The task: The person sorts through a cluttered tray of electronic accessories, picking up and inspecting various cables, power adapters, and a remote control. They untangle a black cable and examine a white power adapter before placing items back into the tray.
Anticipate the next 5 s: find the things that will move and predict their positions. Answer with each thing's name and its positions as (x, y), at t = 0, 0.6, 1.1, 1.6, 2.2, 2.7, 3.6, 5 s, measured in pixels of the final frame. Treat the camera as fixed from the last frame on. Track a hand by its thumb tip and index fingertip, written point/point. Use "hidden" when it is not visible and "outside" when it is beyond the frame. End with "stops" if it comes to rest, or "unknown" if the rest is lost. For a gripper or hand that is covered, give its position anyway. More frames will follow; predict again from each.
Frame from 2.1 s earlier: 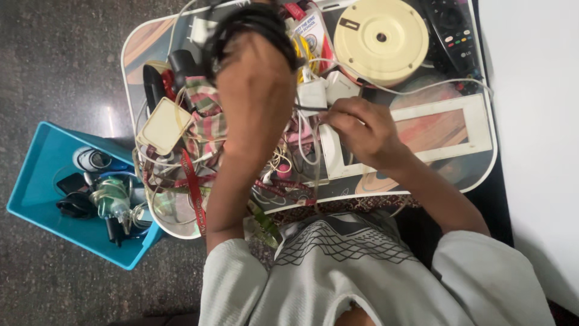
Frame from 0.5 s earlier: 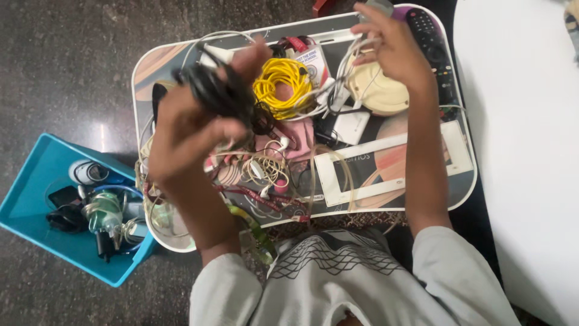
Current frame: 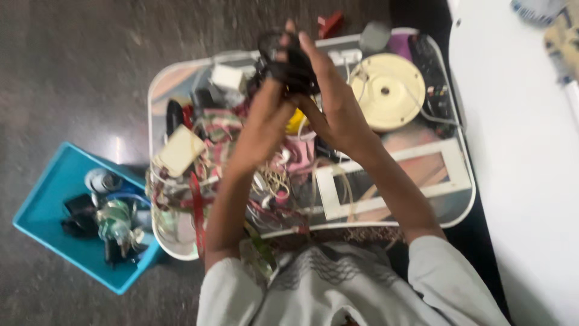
black coiled cable: (288, 63) (288, 160) (286, 154) (270, 141) (279, 148) (237, 110) (280, 152) hidden
large white power adapter with cable: (349, 148) (349, 148) (349, 148) (344, 132) (341, 147) (344, 144) (369, 182) (521, 33)
small white charger with cable: hidden hidden (331, 114) (338, 111) (335, 115) (344, 121) stops
left hand: (297, 103)/(296, 59) (298, 125)/(286, 86) (299, 98)/(308, 80) (217, 83)/(212, 48) (299, 81)/(302, 70) (306, 91)/(314, 67) (297, 88)/(294, 79) (338, 106)/(340, 99)
right hand: (292, 97)/(309, 42) (311, 130)/(295, 82) (343, 90)/(339, 64) (349, 48)/(342, 50) (322, 89)/(320, 79) (333, 162)/(358, 126) (360, 198)/(371, 160) (539, 35)/outside

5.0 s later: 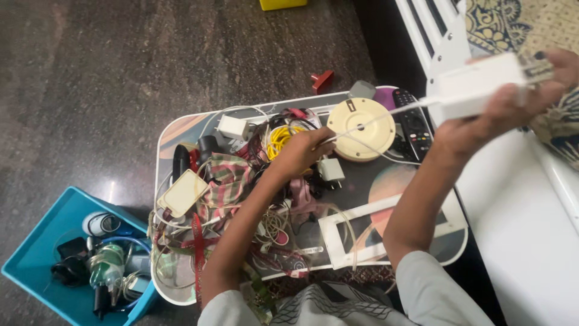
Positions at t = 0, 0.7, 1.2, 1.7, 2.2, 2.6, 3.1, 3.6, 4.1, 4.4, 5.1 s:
large white power adapter with cable: (477, 88) hidden hidden (416, 140) (183, 89) (198, 120) (268, 161) (275, 169) (281, 177) (279, 177) (277, 179)
left hand: (331, 145)/(332, 139) (310, 124)/(305, 104) (313, 128)/(305, 108) (339, 158)/(342, 109) (213, 93)/(228, 91) (221, 109)/(244, 115) (276, 157)/(310, 181) (303, 143)/(312, 123) (310, 136)/(316, 119) (312, 155)/(319, 135) (316, 153)/(315, 141)
right hand: (492, 89)/(540, 63) (550, 54)/outside (567, 54)/outside (419, 163)/(462, 99) (256, 132)/(252, 72) (341, 106)/(337, 113) (343, 112)/(342, 108) (315, 154)/(309, 145) (328, 145)/(326, 137) (328, 149)/(321, 134) (328, 150)/(324, 133)

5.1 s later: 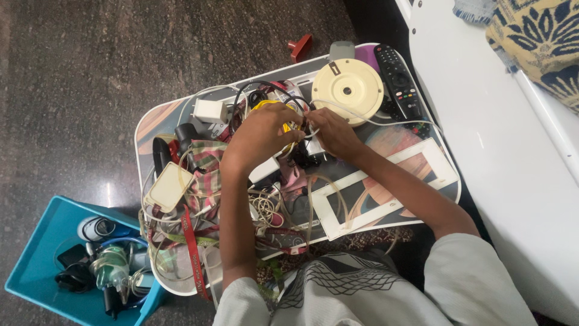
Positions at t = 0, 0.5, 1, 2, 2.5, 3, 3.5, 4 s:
large white power adapter with cable: (264, 169) (248, 167) (239, 173) (244, 174) (268, 168) (260, 171) (245, 170) (240, 174)
left hand: (302, 137)/(299, 124) (255, 86)/(255, 90) (192, 82)/(213, 92) (309, 86)/(303, 83) (287, 87)/(285, 73) (297, 118)/(290, 75) (346, 135)/(344, 123) (310, 100)/(317, 92)
right hand: (315, 130)/(308, 114) (303, 114)/(305, 117) (307, 65)/(301, 71) (327, 60)/(316, 72) (416, 25)/(390, 56) (403, 113)/(373, 109) (424, 108)/(398, 101) (445, 137)/(421, 131)

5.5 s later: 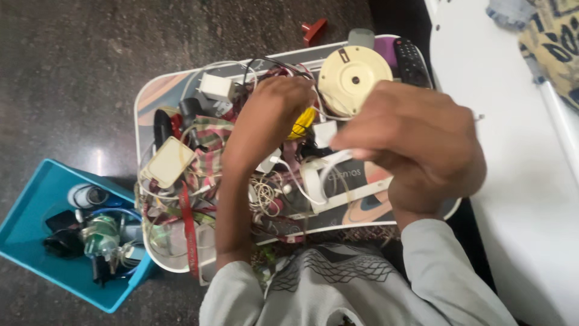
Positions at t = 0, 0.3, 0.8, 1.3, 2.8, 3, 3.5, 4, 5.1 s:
large white power adapter with cable: (269, 161) (235, 159) (230, 166) (236, 163) (242, 155) (237, 159) (241, 157) (244, 165) (244, 167)
left hand: (307, 104)/(310, 99) (333, 195)/(326, 145) (342, 174)/(331, 150) (339, 177)/(328, 160) (337, 181)/(327, 161) (337, 178)/(326, 160) (330, 173)/(322, 155) (342, 174)/(336, 160) (345, 171)/(337, 159)
right hand: (343, 134)/(343, 130) (338, 143)/(338, 131) (339, 151)/(343, 143) (340, 160)/(344, 153) (332, 179)/(339, 162) (330, 179)/(337, 160) (326, 174)/(330, 157) (335, 167)/(345, 157) (340, 164)/(348, 151)

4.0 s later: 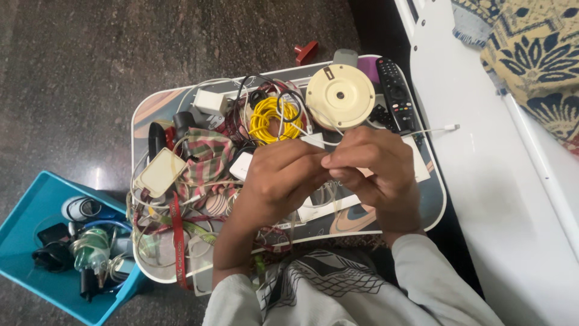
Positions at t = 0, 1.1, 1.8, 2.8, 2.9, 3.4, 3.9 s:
black coiled cable: (246, 149) (246, 149) (246, 149) (246, 149) (246, 149) (246, 149) (267, 149)
large white power adapter with cable: (242, 166) (241, 167) (240, 172) (251, 186) (252, 188) (258, 169) (258, 169)
left hand: (332, 177)/(326, 163) (335, 173)/(327, 162) (340, 179)/(331, 165) (265, 126)/(258, 104) (270, 118)/(264, 98) (290, 119)/(285, 113) (284, 98)/(281, 99)

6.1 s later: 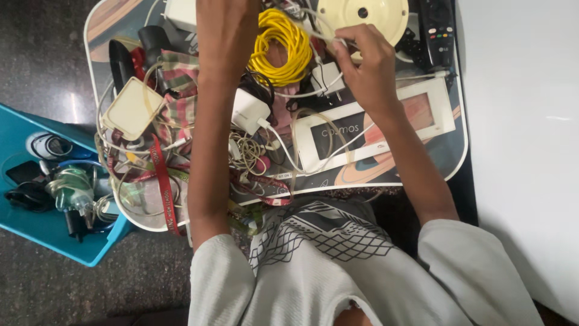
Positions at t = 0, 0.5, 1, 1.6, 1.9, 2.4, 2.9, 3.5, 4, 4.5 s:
black coiled cable: (257, 89) (258, 88) (248, 84) (243, 83) (240, 83) (236, 97) (245, 103) (258, 114) stops
large white power adapter with cable: (249, 110) (250, 112) (248, 105) (257, 116) (245, 105) (271, 103) (306, 92) (308, 93) (319, 60) (321, 63)
left hand: (245, 7)/(248, 4) (255, 14)/(263, 2) outside (283, 30)/(290, 23) (219, 11)/(221, 7) outside (110, 38)/(102, 2) (293, 42)/(292, 32) (275, 31)/(278, 25) (295, 54)/(297, 49)
right hand: (334, 38)/(340, 32) (291, 22)/(299, 4) (336, 59)/(332, 53) (335, 67)/(330, 62) (333, 68)/(330, 62) (332, 72)/(329, 67) (334, 80)/(325, 72) (315, 95)/(307, 84) (323, 92)/(317, 85) (330, 62)/(331, 52)

